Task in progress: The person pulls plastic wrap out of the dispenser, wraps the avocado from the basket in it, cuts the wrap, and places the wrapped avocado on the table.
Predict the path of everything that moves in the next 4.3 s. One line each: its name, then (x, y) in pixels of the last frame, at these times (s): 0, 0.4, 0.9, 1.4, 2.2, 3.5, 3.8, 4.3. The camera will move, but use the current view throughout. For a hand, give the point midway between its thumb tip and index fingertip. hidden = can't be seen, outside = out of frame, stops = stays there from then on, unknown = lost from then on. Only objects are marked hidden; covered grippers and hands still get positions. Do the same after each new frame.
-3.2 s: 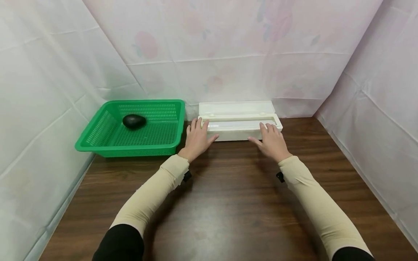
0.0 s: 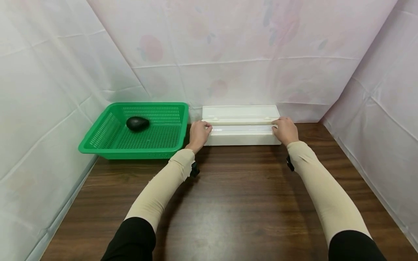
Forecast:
clear plastic wrap: (242, 128) (242, 128) (242, 128) (242, 127) (243, 126) (245, 123) (245, 122) (246, 120)
left hand: (206, 126) (206, 126) (207, 125) (206, 124) (206, 121) (205, 116) (205, 115) (205, 111)
right hand: (267, 126) (266, 125) (268, 124) (269, 123) (271, 123) (276, 116) (278, 114) (280, 112)

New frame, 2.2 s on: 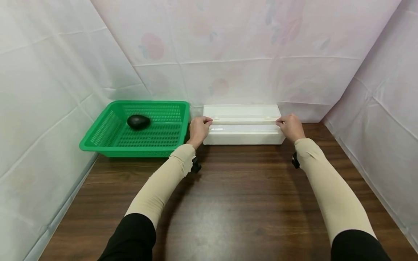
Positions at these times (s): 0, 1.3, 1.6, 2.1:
left hand: (206, 120) (206, 115) (206, 114) (206, 110)
right hand: (272, 123) (278, 116) (279, 114) (281, 112)

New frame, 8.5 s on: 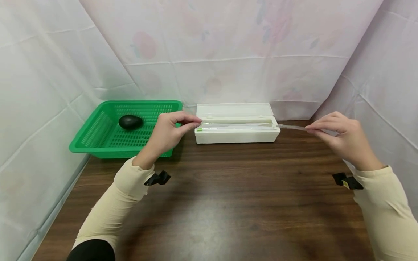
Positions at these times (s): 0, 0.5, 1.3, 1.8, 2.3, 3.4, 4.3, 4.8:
clear plastic wrap: (250, 127) (247, 137) (246, 159) (243, 164) stops
left hand: (194, 124) (195, 144) (199, 184) (199, 192) stops
right hand: (307, 131) (305, 146) (295, 180) (286, 191) (280, 194) (274, 193) (273, 194) (277, 192)

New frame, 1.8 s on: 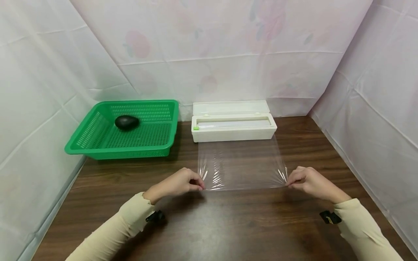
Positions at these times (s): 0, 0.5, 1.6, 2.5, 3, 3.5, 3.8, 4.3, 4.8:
left hand: (197, 191) (198, 194) (201, 191) (200, 191) (200, 192) (200, 193) (200, 186) (193, 167) (180, 147)
right hand: (283, 188) (278, 191) (272, 190) (270, 191) (275, 189) stops

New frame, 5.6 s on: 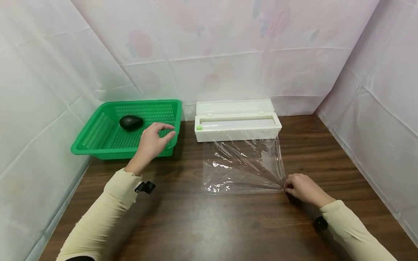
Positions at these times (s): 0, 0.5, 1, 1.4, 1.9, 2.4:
left hand: (168, 131) (161, 126) (153, 120) (146, 116) (141, 109) (132, 103)

